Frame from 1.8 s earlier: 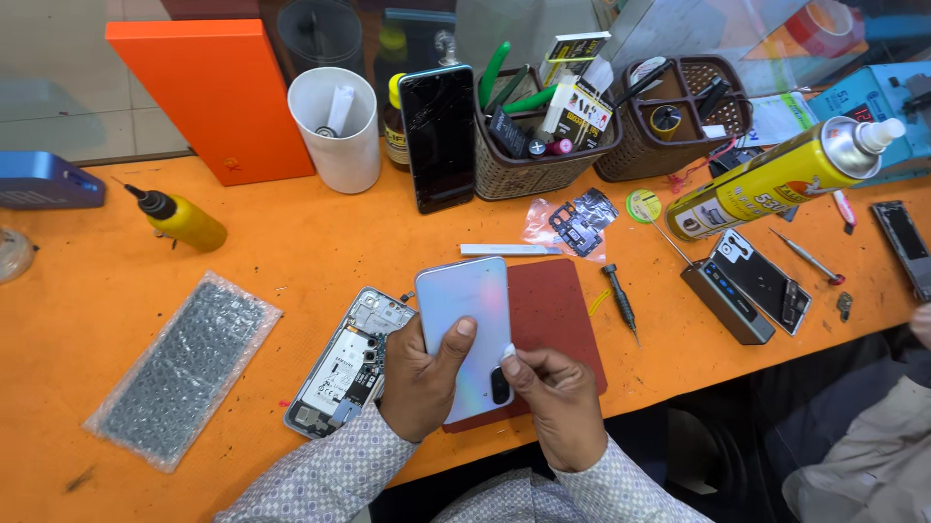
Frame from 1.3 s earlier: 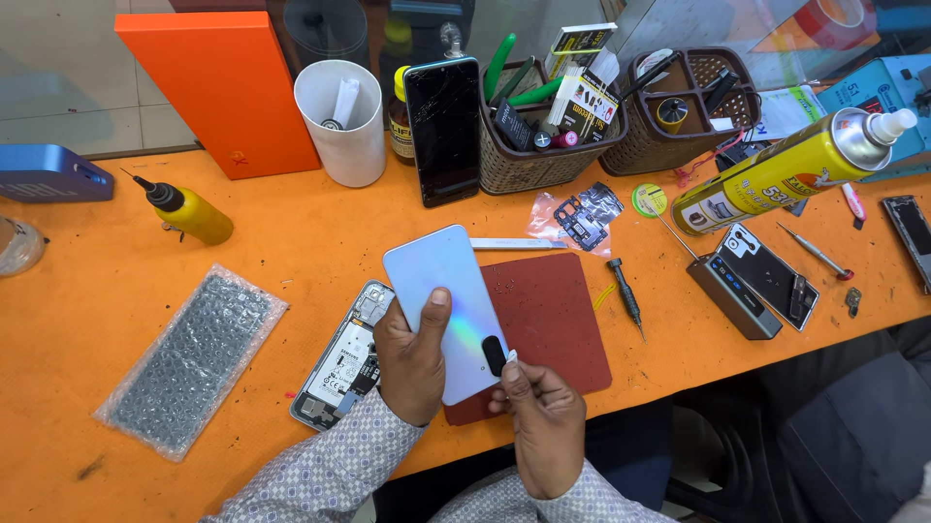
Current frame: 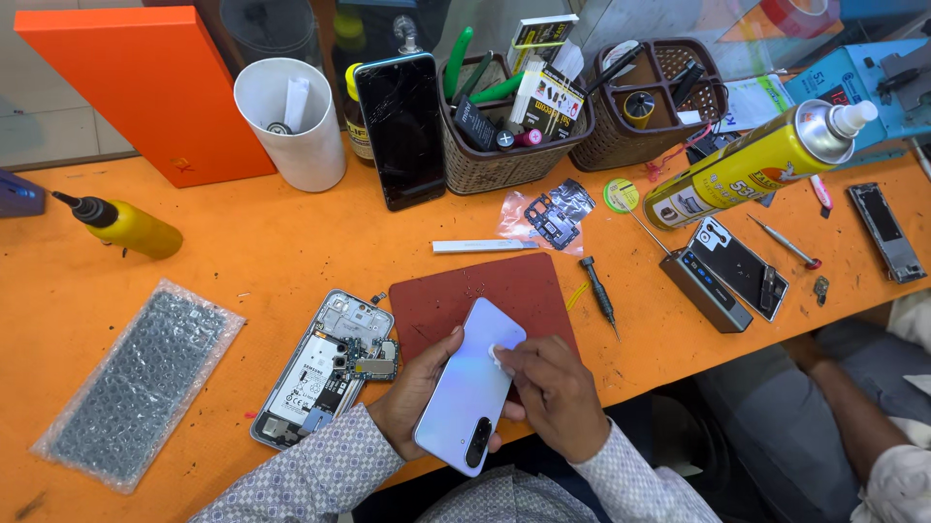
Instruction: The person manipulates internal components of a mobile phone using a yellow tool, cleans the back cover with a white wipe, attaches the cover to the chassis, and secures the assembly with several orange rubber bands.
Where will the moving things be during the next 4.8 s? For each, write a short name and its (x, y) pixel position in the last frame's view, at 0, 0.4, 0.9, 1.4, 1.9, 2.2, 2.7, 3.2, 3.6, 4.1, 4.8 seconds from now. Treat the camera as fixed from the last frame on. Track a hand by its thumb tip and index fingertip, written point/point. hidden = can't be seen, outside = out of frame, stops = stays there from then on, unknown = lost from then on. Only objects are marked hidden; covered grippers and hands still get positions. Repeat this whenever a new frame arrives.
white wipe: (498, 354) (517, 339) (521, 339) (501, 325) (487, 308) (455, 352) (491, 305) (497, 315) (511, 328) (490, 342) (448, 394)
left hand: (456, 325)/(514, 353) (461, 328)/(519, 353) (460, 327)/(518, 350) (459, 327)/(515, 360) (454, 320)/(512, 364) (446, 312)/(503, 352) (473, 344)/(515, 373) (473, 346)/(514, 370) (472, 348)/(514, 362) (468, 336)/(518, 366) (462, 325)/(516, 350)
right hand: (522, 374)/(501, 353) (538, 353)/(519, 335) (544, 351)/(524, 333) (530, 352)/(502, 325) (515, 327)/(486, 301) (489, 375)/(457, 349) (516, 322)/(491, 298) (517, 331)/(494, 310) (532, 344)/(510, 321) (513, 360)/(492, 336) (476, 414)/(452, 393)

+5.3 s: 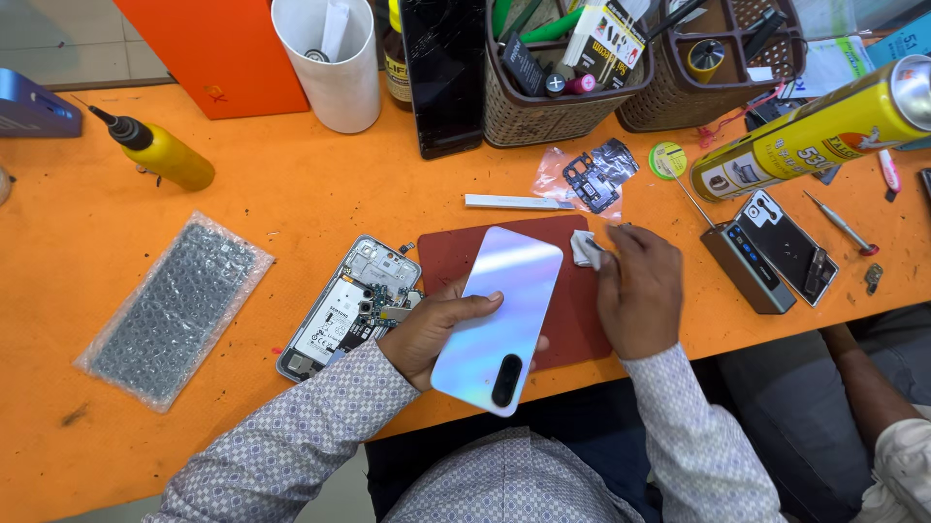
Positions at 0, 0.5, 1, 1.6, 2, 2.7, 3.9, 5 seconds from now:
light blue smartphone: (498, 321) (511, 347) (489, 307) (470, 294) (472, 299) (464, 289) (460, 300) (463, 298)
left hand: (499, 297)/(526, 286) (509, 319)/(532, 297) (441, 256)/(518, 259) (404, 239)/(514, 263) (408, 239)/(518, 272) (397, 235)/(509, 258) (393, 236)/(506, 266) (398, 233)/(506, 267)
right hand: (611, 259)/(613, 233) (557, 339)/(543, 318) (520, 323)/(509, 325) (536, 423)/(536, 425) (539, 367)/(538, 345) (555, 397)/(559, 378) (577, 328)/(582, 317) (580, 314)/(588, 304)

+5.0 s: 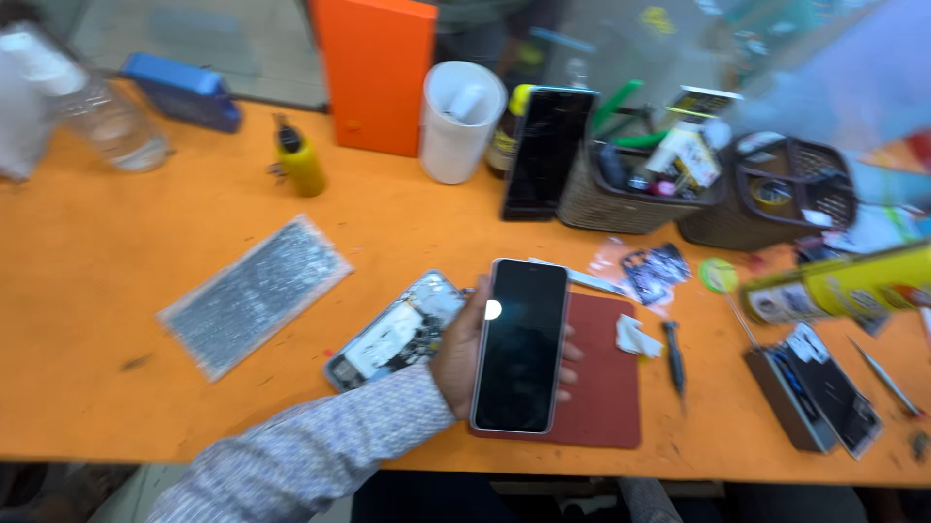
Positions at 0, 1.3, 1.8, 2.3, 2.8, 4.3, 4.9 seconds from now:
light blue smartphone: (519, 346) (513, 336) (515, 339) (517, 341) (516, 344) (530, 359) (531, 369)
workbench drawer: (577, 480) (577, 480) (577, 480) (577, 480) (601, 480) hidden hidden
left hand: (476, 274)/(565, 327) (468, 265)/(556, 312) (471, 266)/(557, 313) (472, 268)/(562, 317) (475, 271)/(561, 323) (544, 336)/(548, 347) (542, 340)/(553, 345)
right hand: (606, 403)/(616, 396) (609, 376)/(615, 366) (629, 375)/(622, 359) (609, 503)/(606, 503) (564, 486)/(561, 467) (610, 348)/(611, 340) (581, 358)/(573, 352)

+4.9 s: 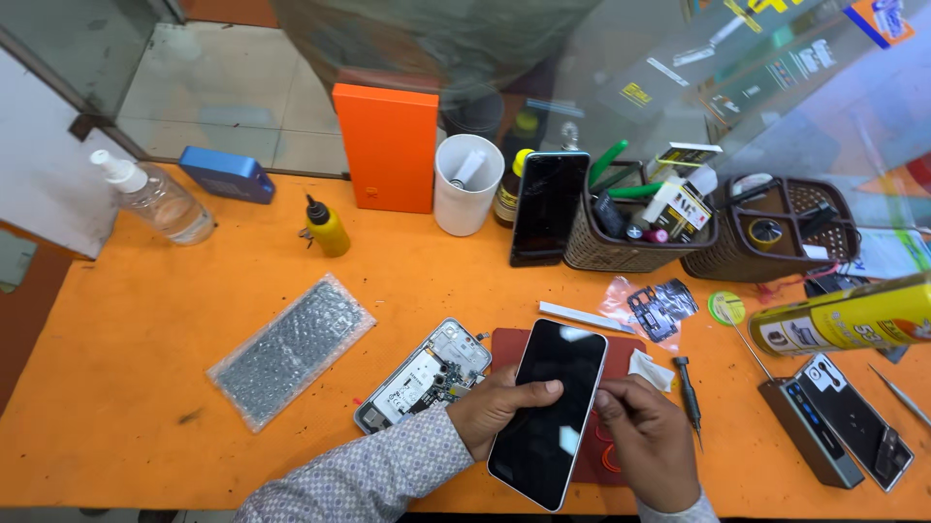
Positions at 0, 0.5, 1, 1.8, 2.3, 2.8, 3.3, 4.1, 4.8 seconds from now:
light blue smartphone: (548, 413) (538, 400) (525, 356) (456, 301) (491, 322) (548, 398) (549, 421) (546, 411) (526, 370)
pink rubber band: (598, 400) (602, 367) (534, 331) (499, 372) (512, 354) (564, 405) (567, 433) (562, 415) (511, 371)
left hand: (557, 384)/(570, 387) (546, 375)/(565, 371) (534, 350)/(538, 345) (447, 273)/(454, 268) (492, 305)/(480, 281) (564, 390)/(561, 356) (565, 404)/(570, 373) (557, 386)/(564, 352) (531, 346)/(538, 337)
right hand: (599, 399)/(591, 392) (620, 383)/(597, 351) (544, 387)/(535, 384) (560, 522)/outside (527, 425)/(515, 382) (561, 383)/(575, 348) (626, 329)/(611, 360) (608, 425)/(618, 394) (619, 423)/(619, 419)

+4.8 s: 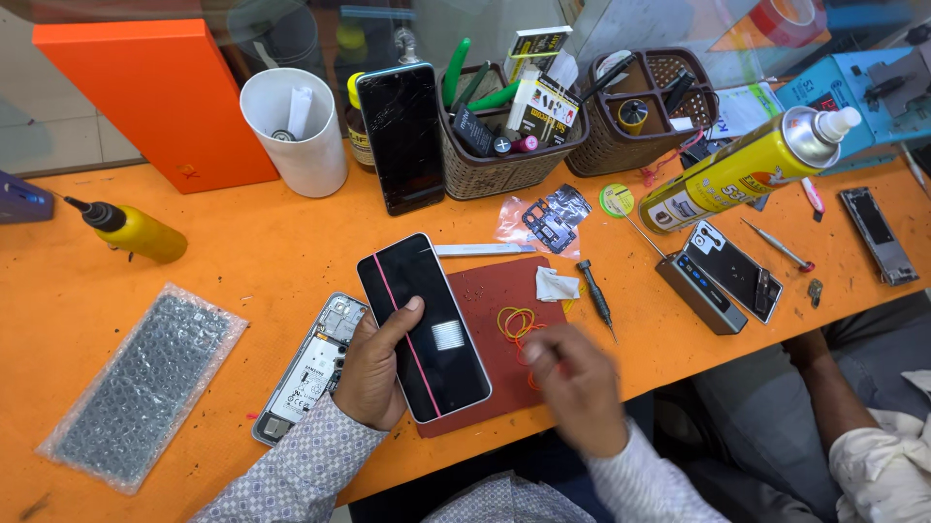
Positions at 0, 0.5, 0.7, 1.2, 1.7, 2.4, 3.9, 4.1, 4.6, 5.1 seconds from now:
light blue smartphone: (423, 328) (437, 346) (452, 367) (460, 379) (392, 325) (331, 288) (454, 377) (469, 352) (448, 335) (444, 332)
pink rubber band: (407, 334) (420, 350) (434, 365) (440, 373) (381, 335) (314, 300) (438, 373) (454, 352) (439, 333) (428, 331)
yellow rubber band: (512, 320) (524, 310) (525, 306) (475, 306) (418, 306) (391, 347) (471, 383) (488, 358) (466, 330) (463, 333)
left hand: (421, 302)/(430, 289) (440, 315)/(451, 303) (460, 334)/(473, 333) (466, 345)/(480, 345) (393, 299)/(402, 287) (306, 253)/(318, 244) (460, 349)/(474, 341) (447, 364)/(508, 361) (449, 344)/(489, 324) (435, 346)/(493, 333)
right hand: (529, 350)/(529, 345) (537, 302)/(537, 291) (537, 303)/(540, 288) (509, 324)/(504, 321) (473, 413)/(461, 376) (528, 490)/(513, 454) (483, 302)/(469, 304) (500, 288)/(481, 283) (516, 311)/(522, 303) (518, 334)/(505, 315)

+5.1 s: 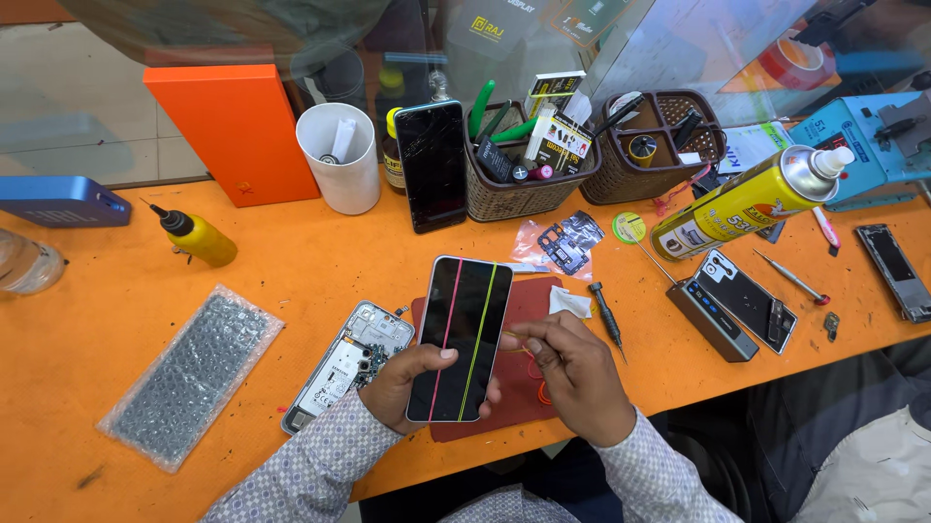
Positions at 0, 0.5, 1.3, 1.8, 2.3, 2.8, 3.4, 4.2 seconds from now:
light blue smartphone: (460, 340) (496, 375) (470, 385) (444, 401) (456, 409) (493, 433) (499, 414) (425, 398)
pink rubber band: (445, 338) (513, 378) (462, 378) (428, 402) (453, 406) (511, 438) (516, 409) (442, 387)
yellow rubber band: (477, 341) (511, 350) (492, 382) (468, 407) (469, 415) (513, 403) (507, 383) (411, 402)
yellow rubber band: (515, 346) (513, 367) (510, 404) (523, 390) (480, 416) (526, 421) (497, 409) (442, 432)
left hand: (451, 351)/(506, 344) (481, 418)/(478, 341) (463, 440)/(498, 391) (417, 451)/(495, 399) (446, 475)/(479, 421) (477, 483)/(486, 386) (491, 458)/(472, 383) (429, 402)/(468, 362)
right hand: (530, 347)/(518, 329) (569, 436)/(547, 405) (653, 358)/(587, 310) (695, 361)/(664, 374) (556, 470)/(529, 458) (588, 420)/(533, 342) (504, 453)/(509, 422) (525, 337)/(532, 324)

